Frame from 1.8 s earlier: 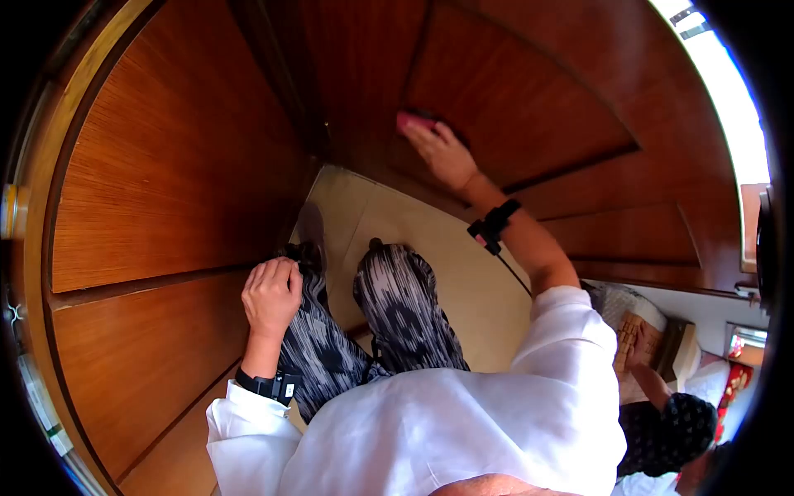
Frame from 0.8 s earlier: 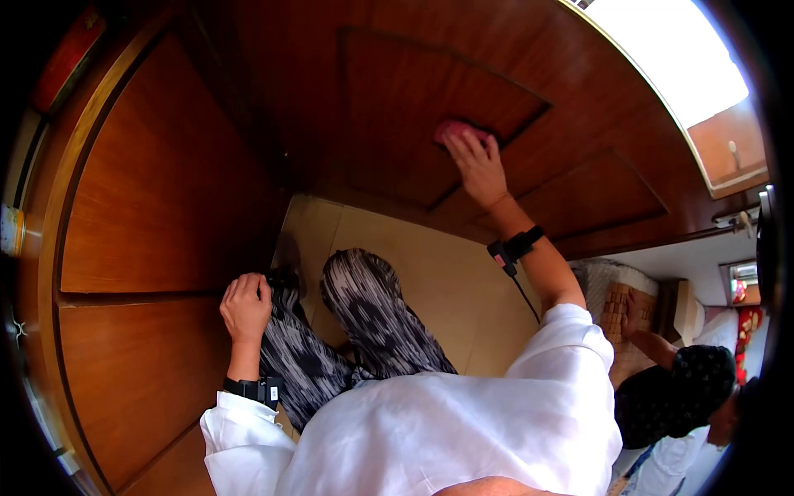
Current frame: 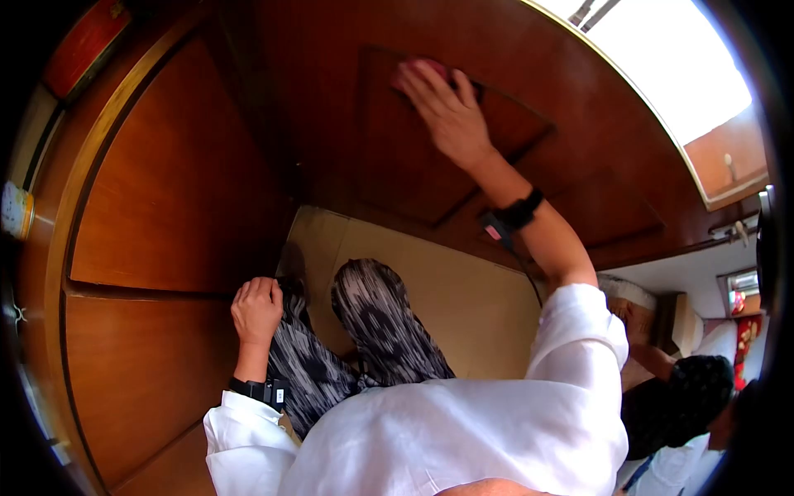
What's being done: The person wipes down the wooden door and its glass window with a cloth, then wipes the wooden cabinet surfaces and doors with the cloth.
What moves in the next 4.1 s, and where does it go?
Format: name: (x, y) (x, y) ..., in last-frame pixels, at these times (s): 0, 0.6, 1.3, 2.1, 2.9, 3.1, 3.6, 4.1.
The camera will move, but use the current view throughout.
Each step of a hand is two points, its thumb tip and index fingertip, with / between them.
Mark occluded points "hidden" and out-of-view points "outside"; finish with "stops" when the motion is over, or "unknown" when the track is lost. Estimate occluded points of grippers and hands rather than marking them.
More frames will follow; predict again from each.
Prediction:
pink and gray cleaning cloth: (423, 77) (503, 114) (387, 155) (454, 130) (414, 210) (393, 205) (381, 205) (414, 193)
right hand: (433, 110)/(411, 80) (504, 137)/(484, 110) (383, 176)/(368, 161) (462, 152)/(434, 137) (422, 223)/(408, 215) (400, 222)/(387, 214) (385, 227)/(371, 217) (420, 211)/(403, 199)

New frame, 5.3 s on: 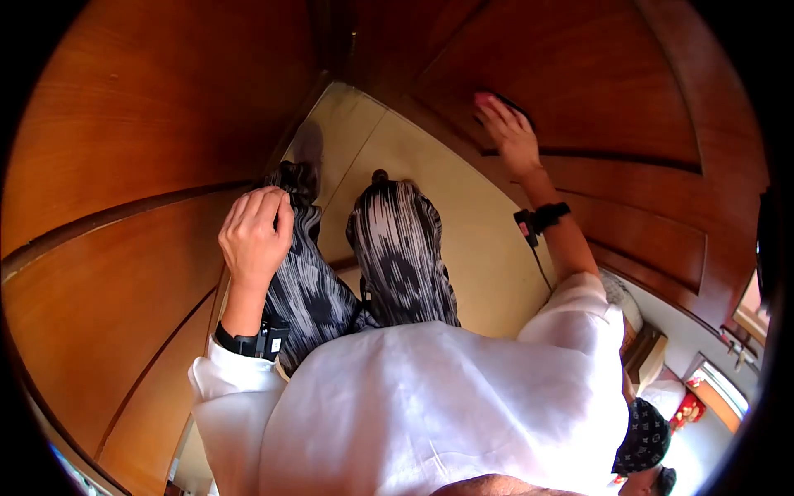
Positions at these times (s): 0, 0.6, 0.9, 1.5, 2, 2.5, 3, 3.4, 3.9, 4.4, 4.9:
pink and gray cleaning cloth: (495, 107) (450, 120) (436, 163) (400, 108) (508, 189) (531, 187) (618, 184) (696, 221) (681, 221) (725, 250) hidden
left hand: (283, 196)/(280, 199) (282, 193)/(281, 195) (284, 198)/(284, 198) (287, 192)/(290, 189) (291, 186)/(292, 184) (299, 186)/(295, 186) (293, 184)/(286, 185) (291, 186)/(282, 186) (301, 185)/(290, 187) (305, 185)/(293, 189) (298, 189)/(289, 192)
right hand: (493, 133)/(476, 114) (445, 141)/(433, 122) (447, 159)/(438, 151) (422, 112)/(406, 102) (524, 183)/(515, 175) (537, 183)/(538, 173) (620, 197)/(616, 187) (673, 186)/(701, 198) (657, 197)/(688, 204) (712, 219)/(738, 236) unknown

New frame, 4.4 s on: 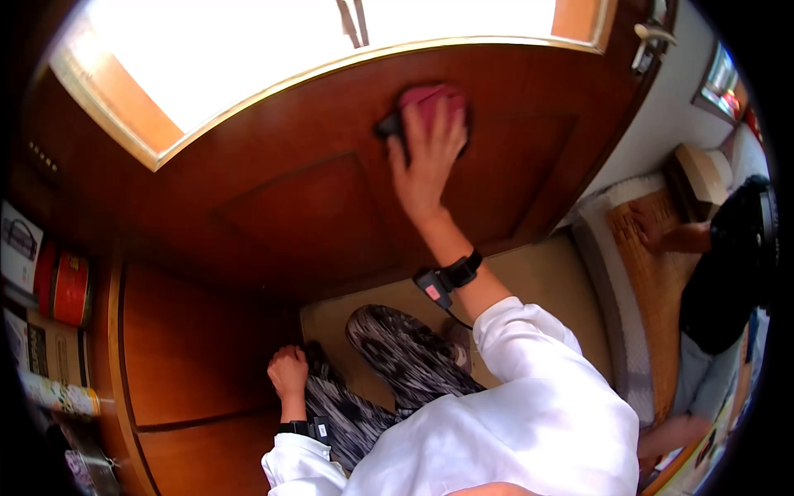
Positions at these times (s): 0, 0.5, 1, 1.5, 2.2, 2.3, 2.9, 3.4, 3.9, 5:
pink and gray cleaning cloth: (429, 115) (268, 136) (341, 102) (499, 125) (471, 149) (478, 158) (536, 153) (547, 135) (526, 193) (533, 143)
left hand: (296, 348)/(294, 354) (292, 351)/(292, 356) (293, 351)/(292, 358) (293, 351)/(291, 358) (297, 349)/(293, 355) (297, 350)/(292, 356) (293, 354)/(289, 359) (293, 355)/(289, 359) (278, 364)/(273, 365) (285, 359)/(279, 360)
right hand: (394, 137)/(402, 107) (252, 170)/(228, 152) (339, 141)/(310, 120) (466, 135)/(491, 114) (445, 166)/(456, 144) (452, 170)/(462, 148) (513, 154)/(532, 143) (525, 136)/(544, 124) (508, 194)/(524, 187) (509, 139)/(531, 132)

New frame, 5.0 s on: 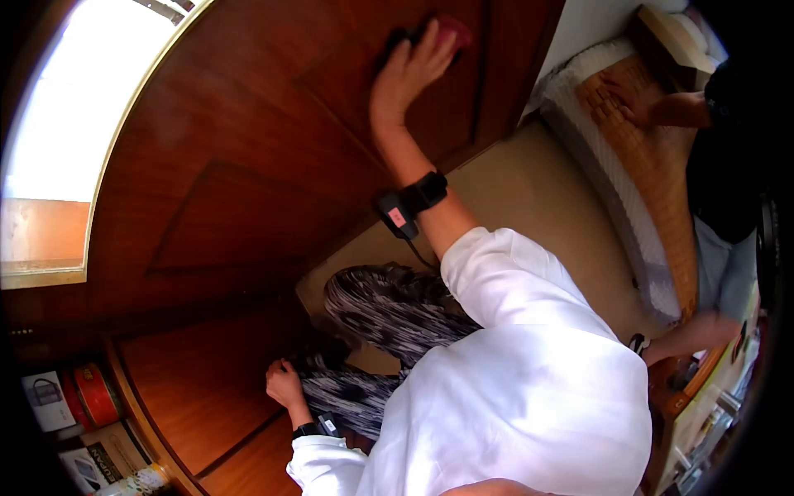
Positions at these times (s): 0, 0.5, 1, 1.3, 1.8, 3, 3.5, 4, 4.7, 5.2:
pink and gray cleaning cloth: (439, 37) (444, 114) (431, 160) (414, 137) (354, 61) (427, 152) (406, 191) (469, 168) (393, 206) (425, 184)
left hand: (283, 361)/(280, 363) (282, 363)/(279, 363) (283, 363)/(280, 366) (284, 361)/(283, 364) (283, 361)/(282, 364) (284, 366)/(283, 369) (284, 365)/(281, 367) (283, 365)/(280, 368) (284, 363)/(281, 365) (187, 295)/(165, 283)
right hand: (403, 46)/(432, 24) (419, 120)/(437, 103) (442, 148)/(438, 145) (411, 128)/(425, 124) (320, 93)/(332, 60) (427, 147)/(443, 142) (411, 179)/(419, 177) (477, 158)/(467, 155) (401, 192)/(388, 192) (431, 175)/(424, 173)

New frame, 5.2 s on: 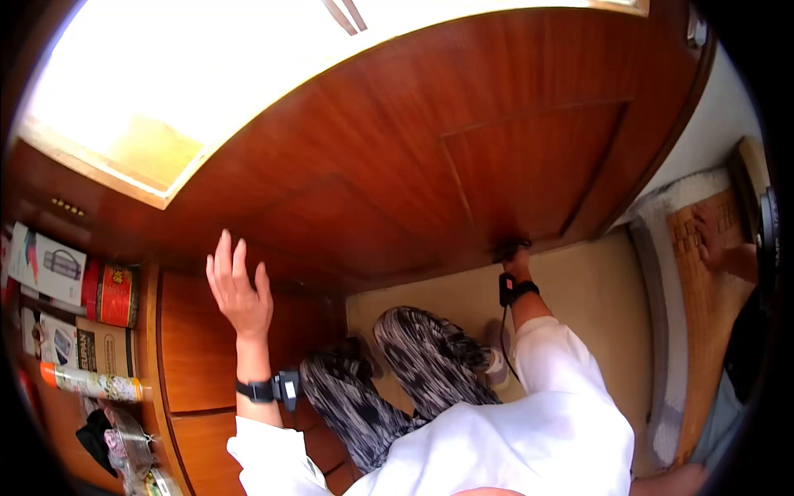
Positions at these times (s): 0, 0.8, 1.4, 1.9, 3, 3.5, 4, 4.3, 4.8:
pink and gray cleaning cloth: (511, 249) (526, 238) (622, 109) (581, 172) (602, 196) (542, 242) (555, 239) (511, 258) (442, 277)
left hand: (257, 262)/(241, 242) (288, 124)/(278, 68) (272, 138)/(264, 92) (269, 149)/(258, 97) (264, 152)/(245, 98) (242, 178)/(213, 133) (229, 149)/(198, 114) (217, 160)/(192, 125) (303, 170)/(287, 126)
right hand: (519, 243)/(514, 238) (540, 234)/(530, 227) (593, 115)/(613, 94) (562, 177)/(579, 164) (591, 196)/(606, 193) (553, 238)/(547, 233) (568, 231)/(568, 226) (525, 249)/(517, 241) (451, 266)/(443, 266)

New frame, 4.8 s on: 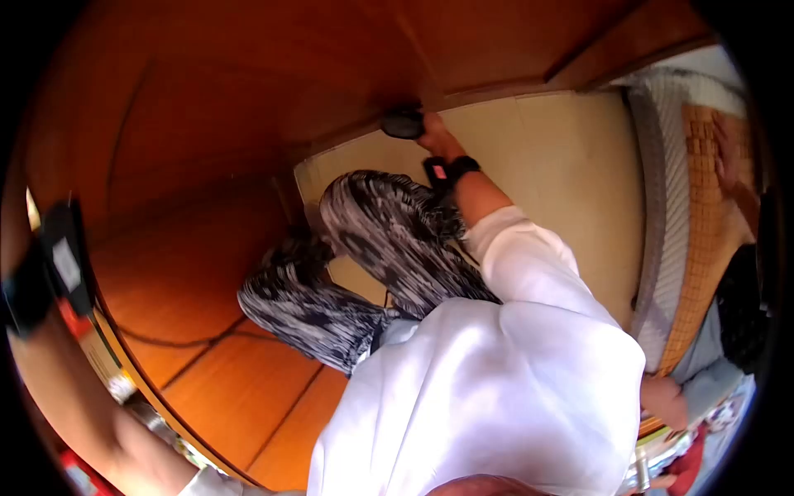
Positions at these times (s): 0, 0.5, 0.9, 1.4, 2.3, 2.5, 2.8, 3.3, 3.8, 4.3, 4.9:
pink and gray cleaning cloth: (403, 123) (444, 139) (436, 152) (425, 127) (421, 117) (298, 138) (167, 287) (169, 347) (197, 331) (90, 285) (85, 320)
right hand: (414, 109)/(403, 110) (458, 117)/(442, 120) (432, 137)/(429, 140) (425, 115)/(418, 111) (418, 106)/(414, 98) (293, 113)/(292, 115) (141, 273)/(151, 266) (160, 327)/(155, 302) (194, 305)/(202, 315) (80, 290)/(71, 257) (91, 322)/(73, 314)

